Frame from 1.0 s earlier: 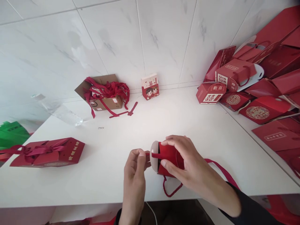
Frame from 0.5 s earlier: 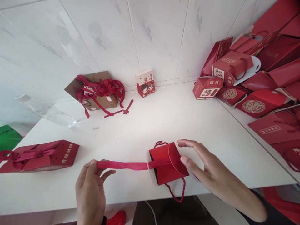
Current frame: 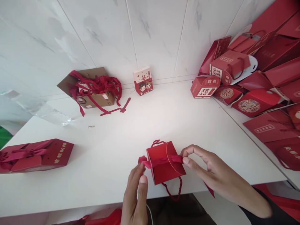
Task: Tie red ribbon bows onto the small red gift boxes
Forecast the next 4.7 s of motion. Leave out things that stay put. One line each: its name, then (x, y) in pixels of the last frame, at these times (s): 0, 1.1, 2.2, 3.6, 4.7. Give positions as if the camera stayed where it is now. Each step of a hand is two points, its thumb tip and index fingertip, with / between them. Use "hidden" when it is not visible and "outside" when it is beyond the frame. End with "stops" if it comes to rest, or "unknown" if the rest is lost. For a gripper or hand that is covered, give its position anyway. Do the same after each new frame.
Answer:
red satin ribbon: (162, 162) (160, 152) (160, 164) (165, 162) (167, 163)
left hand: (143, 180)/(144, 167) (165, 155)/(168, 172) (163, 154)/(167, 155) (154, 158)/(165, 153) (156, 157)/(162, 159)
right hand: (181, 156)/(183, 162) (169, 141)/(154, 128) (167, 154)/(164, 155) (166, 155)/(170, 161) (165, 155)/(160, 158)

